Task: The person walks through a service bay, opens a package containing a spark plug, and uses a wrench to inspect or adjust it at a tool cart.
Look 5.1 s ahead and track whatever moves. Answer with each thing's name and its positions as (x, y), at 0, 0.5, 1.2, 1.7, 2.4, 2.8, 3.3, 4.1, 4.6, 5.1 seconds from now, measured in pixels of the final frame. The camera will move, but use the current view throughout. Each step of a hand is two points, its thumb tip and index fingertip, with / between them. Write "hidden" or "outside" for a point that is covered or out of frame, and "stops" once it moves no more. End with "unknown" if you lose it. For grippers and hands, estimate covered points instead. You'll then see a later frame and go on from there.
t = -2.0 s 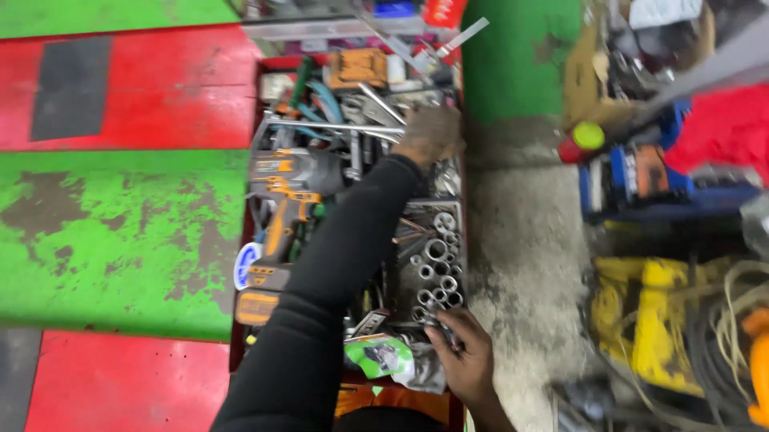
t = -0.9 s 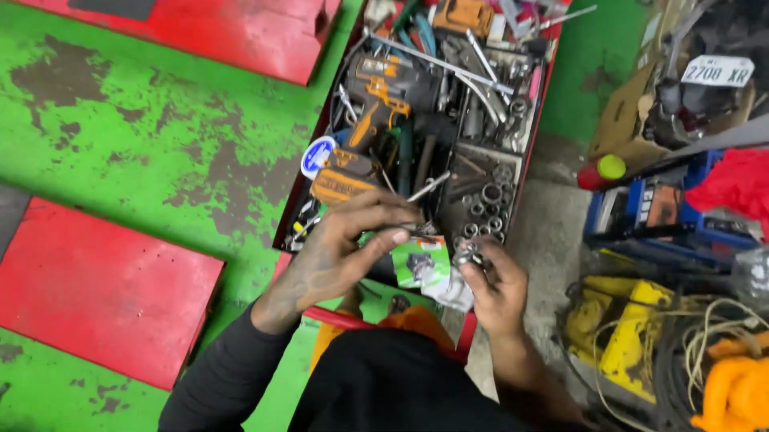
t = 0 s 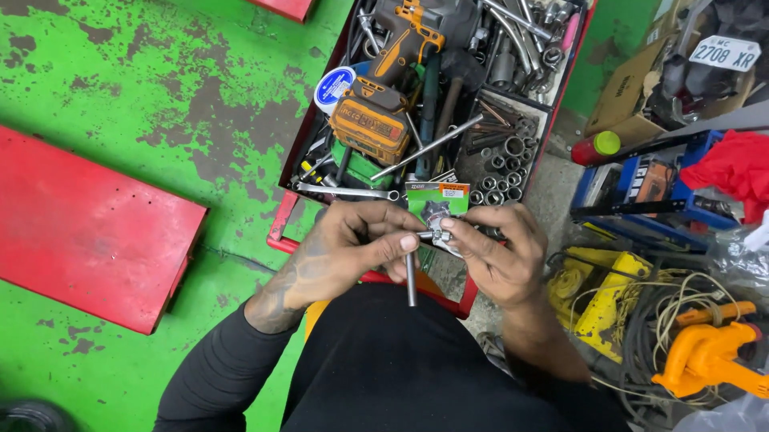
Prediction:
small metal rocker arm part: (449, 235) (447, 233) (458, 236) (451, 242) (451, 246) (450, 246) (458, 243) (429, 227) (436, 231) (442, 233)
small T-shaped steel socket wrench: (410, 258) (405, 247) (397, 230) (401, 245) (374, 248) (376, 256) (374, 254) (376, 222) (374, 239) (373, 241)
left hand: (417, 243)/(426, 233) (401, 240)/(421, 226) (407, 228)/(413, 214) (415, 236)/(421, 229) (421, 241)/(420, 237) (423, 244)/(431, 226) (425, 247)/(422, 213) (417, 200)/(415, 197) (424, 221)/(421, 220) (423, 227)/(422, 214)
right hand: (450, 237)/(447, 224) (443, 242)/(439, 217) (441, 241)/(440, 217) (437, 245)/(435, 225) (431, 249)/(431, 226) (430, 250)/(431, 227) (438, 249)/(460, 204) (438, 222)/(416, 210) (428, 236)/(427, 210) (431, 239)/(433, 218)

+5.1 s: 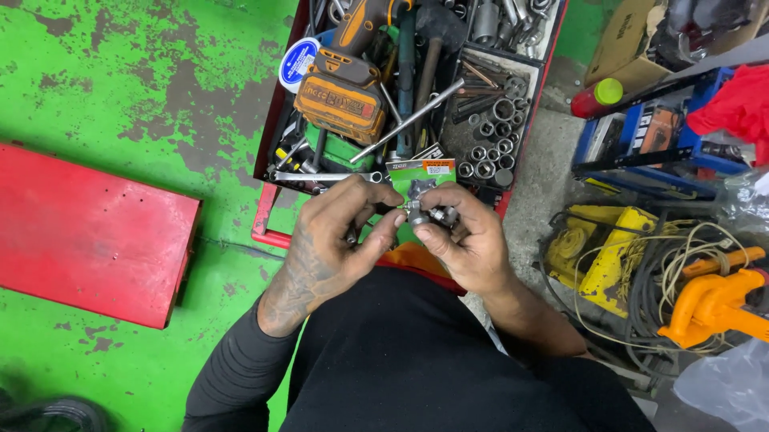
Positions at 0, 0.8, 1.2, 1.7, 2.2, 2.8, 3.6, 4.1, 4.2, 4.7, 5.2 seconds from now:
small T-shaped steel socket wrench: (351, 236) (352, 246) (356, 249) (354, 247) (353, 245) (370, 214) (402, 213) (367, 186) (396, 217) (350, 213) hidden
left hand: (403, 216)/(401, 202) (400, 213)/(404, 210) (404, 214)/(409, 205) (395, 217)/(396, 214) (392, 222)/(394, 218) (379, 215)/(392, 186) (404, 217)/(393, 235) (393, 223)/(387, 244) (393, 219)/(386, 232) (374, 212)/(379, 185) (405, 215)/(404, 210)
right hand: (418, 224)/(418, 200) (416, 227)/(419, 207) (416, 226)/(418, 206) (418, 228)/(417, 210) (411, 224)/(411, 204) (434, 215)/(436, 196) (430, 231)/(430, 214) (426, 230)/(427, 212) (426, 230)/(427, 213) (425, 218)/(426, 198) (421, 221)/(421, 201)

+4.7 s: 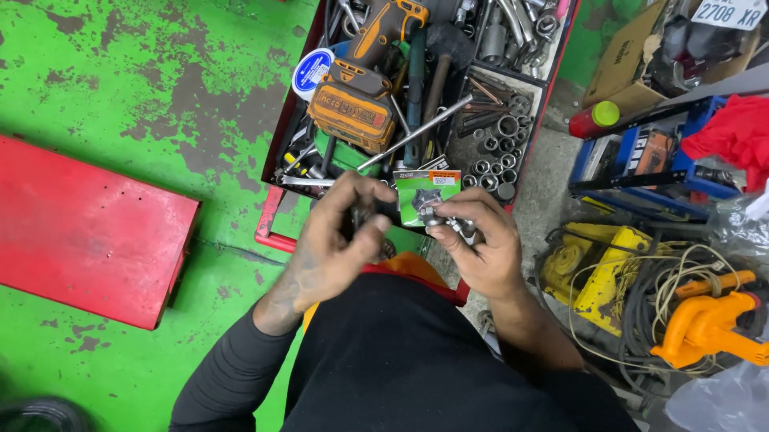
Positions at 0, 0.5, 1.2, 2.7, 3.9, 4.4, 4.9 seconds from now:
left hand: (384, 217)/(389, 192) (415, 221)/(414, 217) (414, 223)/(414, 220) (417, 224)/(416, 216) (418, 253)/(417, 244) (420, 243)/(416, 237) (420, 241)/(417, 230)
right hand: (432, 226)/(433, 207) (428, 228)/(429, 209) (426, 231)/(429, 211) (425, 231)/(428, 211) (416, 245)/(432, 179) (416, 242)/(419, 181) (415, 243)/(411, 186)

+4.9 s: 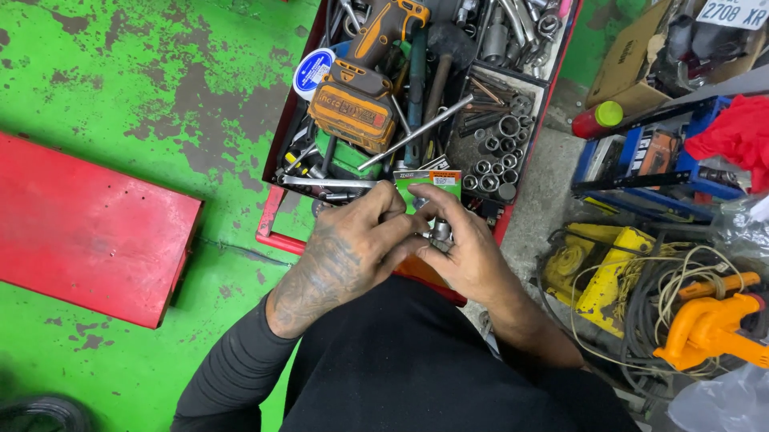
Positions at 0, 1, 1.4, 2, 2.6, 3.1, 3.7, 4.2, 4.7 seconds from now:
small metal rocker arm part: (439, 232) (427, 218) (431, 219) (444, 212) (441, 219) (442, 225) (437, 215) (451, 183) (437, 194)
left hand: (419, 241)/(416, 230) (396, 227)/(391, 204) (399, 221)/(398, 217) (395, 212)/(400, 183) (398, 218)/(406, 183) (403, 225)/(406, 200) (394, 224)/(395, 191) (410, 200)/(403, 191) (408, 204)/(393, 200)
right hand: (414, 243)/(410, 186) (409, 227)/(409, 199) (410, 226)/(413, 205) (428, 213)/(428, 193) (432, 215)/(428, 202) (429, 227)/(425, 205) (427, 217)/(425, 199) (434, 188)/(444, 158) (426, 202)/(425, 171)

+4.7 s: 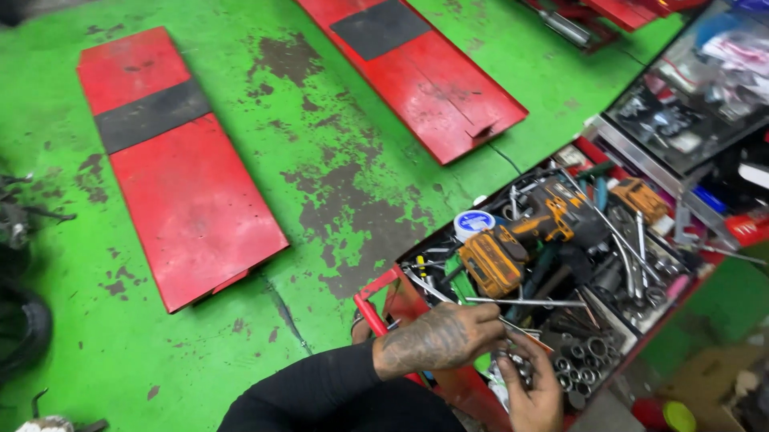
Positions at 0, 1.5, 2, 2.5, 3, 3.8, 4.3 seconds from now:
small metal rocker arm part: (514, 360) (505, 358) (526, 369) (522, 369) (517, 373) (556, 410) (519, 407)
small T-shaped steel socket wrench: hidden (478, 326) (485, 353) (483, 357) (487, 359) (416, 265) hidden
left hand: (507, 345)/(494, 336) (483, 338)/(491, 328) (502, 356)/(503, 343) (501, 359)/(500, 349) (505, 362)/(505, 351) (407, 266)/(408, 259) (620, 325)/(627, 327)
right hand: (502, 360)/(513, 335) (498, 359)/(496, 334) (511, 363)/(513, 349) (506, 365)/(503, 353) (504, 368)/(503, 356) (576, 389)/(558, 397) (519, 417)/(533, 390)

